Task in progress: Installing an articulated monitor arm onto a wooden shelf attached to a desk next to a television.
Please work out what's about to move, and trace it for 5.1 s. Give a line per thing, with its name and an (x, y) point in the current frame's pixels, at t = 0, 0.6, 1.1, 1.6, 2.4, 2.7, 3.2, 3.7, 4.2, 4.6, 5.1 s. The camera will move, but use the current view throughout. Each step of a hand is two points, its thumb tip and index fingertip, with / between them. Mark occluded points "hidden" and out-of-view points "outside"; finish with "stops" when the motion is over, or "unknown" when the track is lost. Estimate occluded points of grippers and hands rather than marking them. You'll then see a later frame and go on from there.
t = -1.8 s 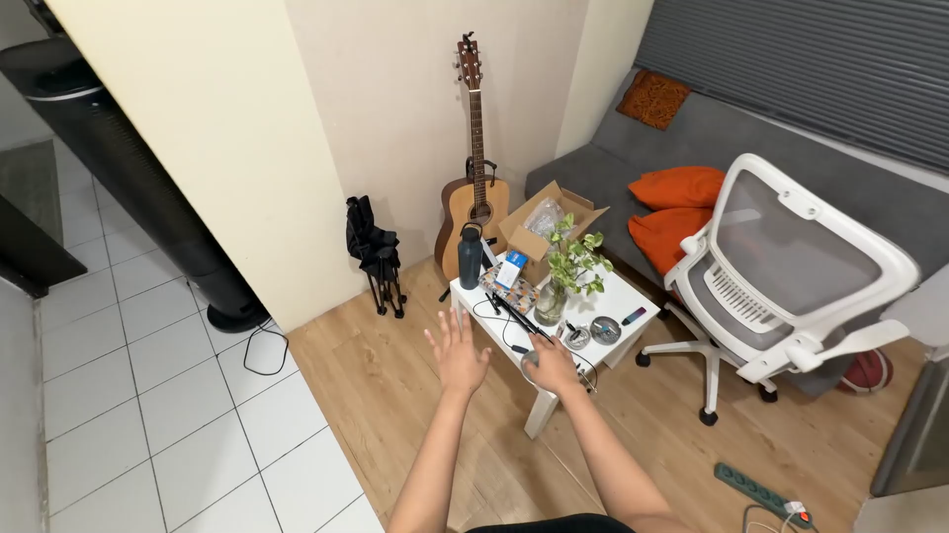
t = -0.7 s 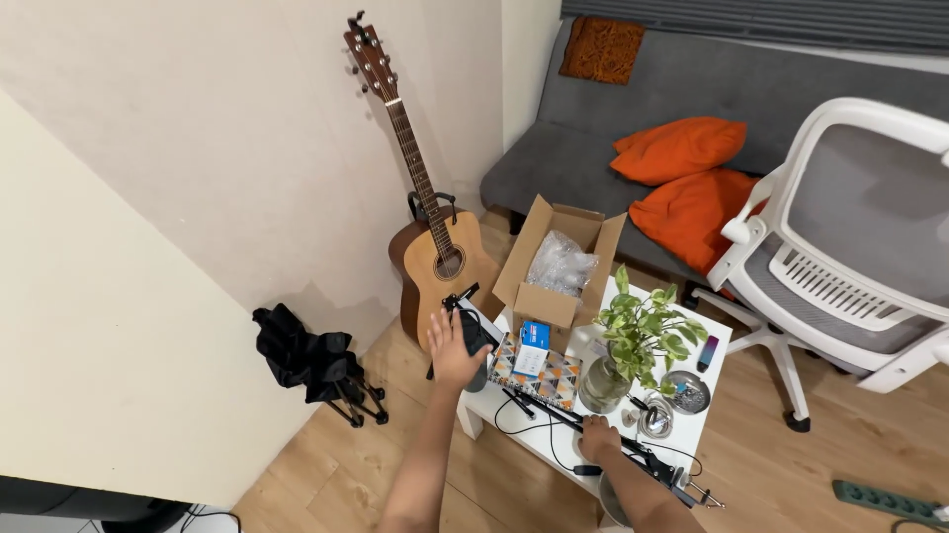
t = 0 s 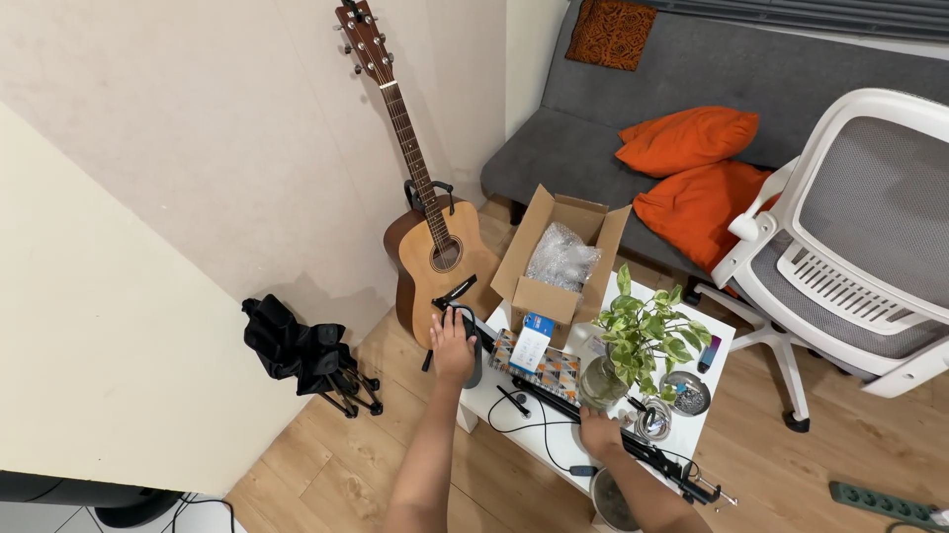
black articulated clamp arm: (552, 400) (551, 386) (547, 377) (536, 346) (535, 256) (554, 239) (714, 284) outside outside outside hidden
left hand: (473, 334)/(457, 307) (473, 338)/(459, 313) (477, 343)/(464, 317) (480, 340)/(462, 312) (511, 368)/(482, 337) (570, 456)/(538, 419) (650, 387)/(633, 352) (909, 382)/(880, 324) (837, 458)/(807, 408) outside unknown
right hand: (582, 428)/(584, 412) (582, 411)/(589, 409) (583, 404)/(589, 408) (582, 387)/(587, 393) (583, 346)/(574, 347) (599, 338)/(588, 338) (782, 422)/(772, 404) outside outside outside outside

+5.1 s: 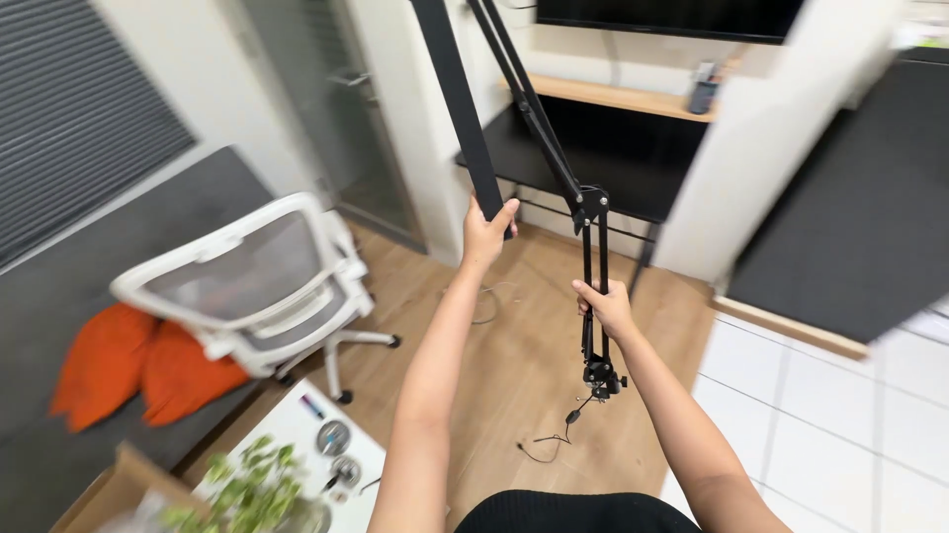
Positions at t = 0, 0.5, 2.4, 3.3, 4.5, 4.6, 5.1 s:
black articulated clamp arm: (584, 201) (913, 235) outside outside outside outside outside
black mesh pen holder with pens: (701, 93) (701, 93) (701, 93) (701, 93) (617, 99) (614, 100) (600, 116)
left hand: (514, 199)/(498, 186) (693, 167)/(680, 150) unknown
right hand: (574, 281)/(583, 297) (830, 286)/(830, 301) outside outside/(948, 18) outside outside outside

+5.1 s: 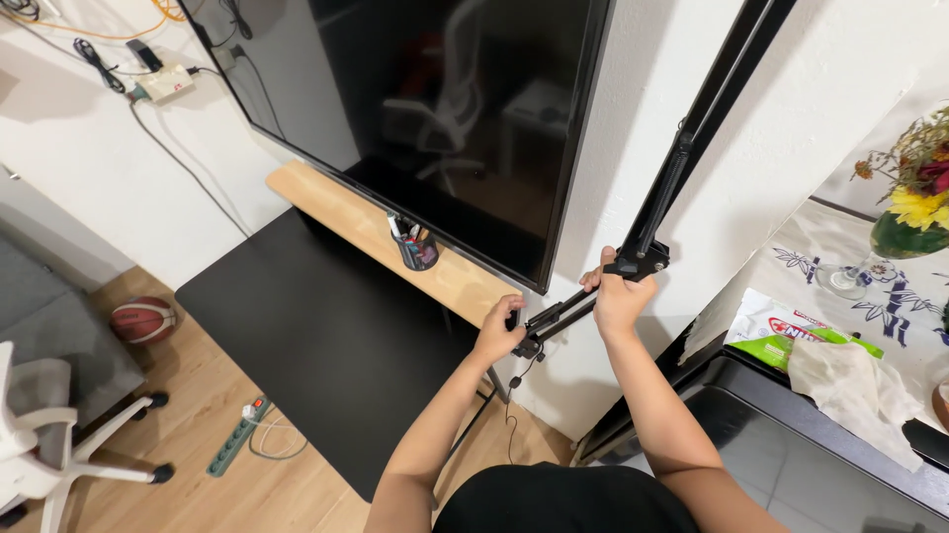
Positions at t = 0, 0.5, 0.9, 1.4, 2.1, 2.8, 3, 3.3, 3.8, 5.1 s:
black articulated clamp arm: (641, 249) (611, 259) (604, 260) (614, 257) (643, 266) (652, 271) (654, 269) stops
left hand: (516, 323)/(514, 295) (472, 351)/(478, 330) (503, 359)/(493, 336) (495, 375)/(496, 342) (502, 378)/(508, 354) (507, 401)/(505, 364) (514, 397)/(510, 363) (520, 377)/(509, 365) (522, 387)/(517, 363) (508, 396)/(502, 370)
right hand: (609, 246)/(604, 265) (580, 255)/(573, 275) (574, 256)/(569, 272) (584, 255)/(584, 268) (606, 264)/(604, 278) (613, 266)/(612, 287) (617, 264)/(614, 287) (617, 260)/(612, 284) (611, 263)/(610, 292) (613, 258)/(611, 283)

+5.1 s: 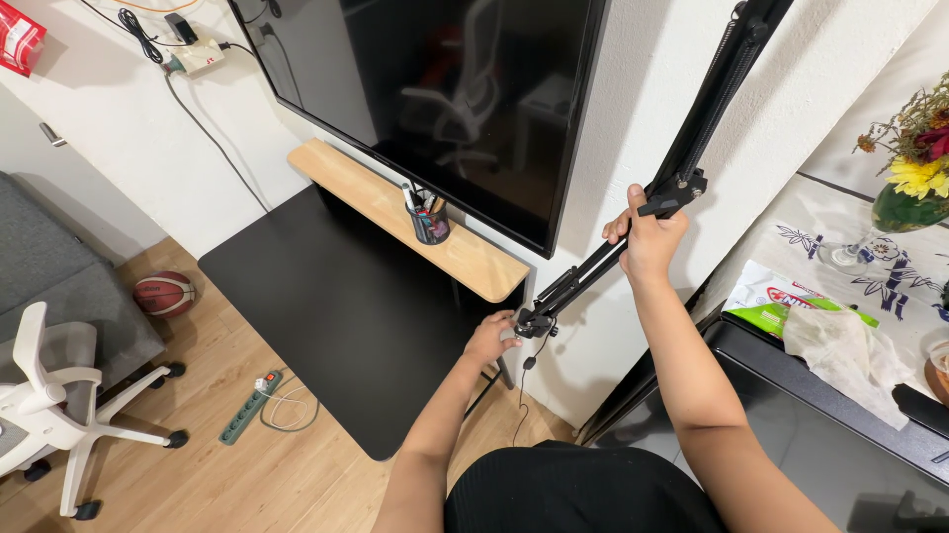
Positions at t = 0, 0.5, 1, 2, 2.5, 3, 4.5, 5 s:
black articulated clamp arm: (672, 188) (677, 183) (661, 189) (649, 205) (668, 206) (691, 199) (658, 178) (661, 165)
left hand: (523, 347)/(518, 323) (523, 330)/(519, 318) (532, 339)/(521, 315) (509, 325)/(504, 302) (523, 320)/(518, 321) (531, 335)/(534, 318) (543, 280)/(535, 264) (532, 262)/(536, 264)
right hand: (634, 185)/(631, 210) (642, 179)/(640, 202) (627, 185)/(624, 203) (619, 198)/(614, 211) (637, 197)/(632, 211) (659, 190)/(655, 206) (633, 172)/(627, 185) (632, 165)/(630, 168)

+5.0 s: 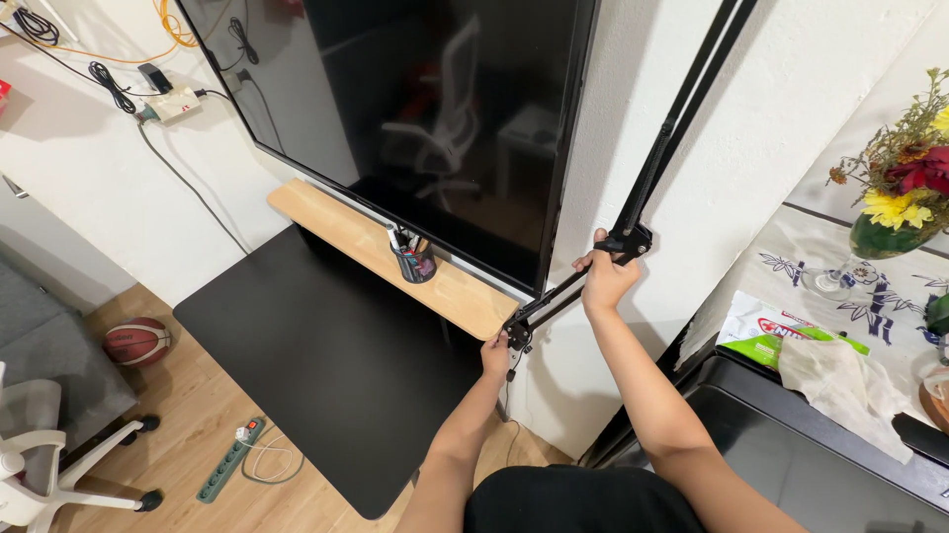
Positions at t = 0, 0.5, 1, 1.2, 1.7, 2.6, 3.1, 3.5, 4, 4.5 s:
black articulated clamp arm: (627, 235) (610, 224) (587, 203) (585, 201) (582, 189) (587, 189) (595, 184) (602, 186) (614, 186) (609, 179)
left hand: (506, 323)/(510, 323) (512, 326)/(511, 321) (511, 320)/(512, 317) (510, 320)/(513, 315) (512, 327)/(515, 326) (517, 324)/(522, 327) (520, 326)/(525, 329) (499, 309)/(495, 311) (513, 298)/(508, 313) (509, 295)/(499, 316)
right hand: (598, 235)/(596, 238) (585, 220)/(581, 235) (565, 215)/(570, 221) (561, 212)/(566, 217) (565, 204)/(554, 201) (565, 205)/(569, 202) (569, 198)/(570, 191) (580, 198)/(584, 200) (598, 194)/(596, 193) (592, 187)/(590, 185)

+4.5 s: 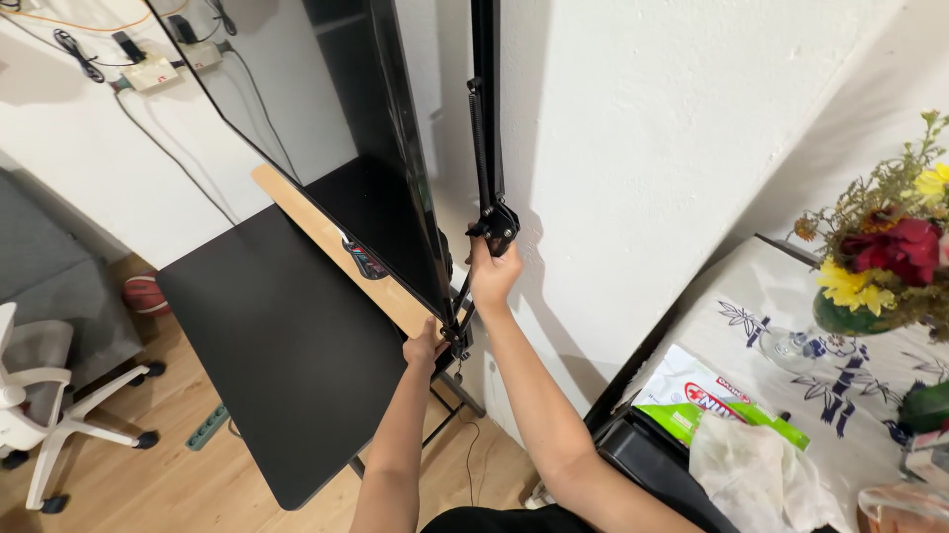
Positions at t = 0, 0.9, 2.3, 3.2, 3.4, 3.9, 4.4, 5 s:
black articulated clamp arm: (497, 222) (497, 213) (491, 225) (423, 331) (429, 331) stops
left hand: (431, 314)/(424, 332) (462, 340)/(434, 336) (439, 356)/(433, 331) (434, 346)/(436, 331) (434, 345)/(436, 338) (422, 347)/(422, 344) (449, 358)/(448, 356) (441, 340)/(437, 338)
right hand: (476, 229)/(477, 226) (459, 228)/(458, 231) (468, 236)/(471, 247) (472, 242)/(474, 244) (483, 241)/(482, 244) (490, 239)/(484, 240) (500, 238)/(486, 236) (485, 238)/(481, 241)

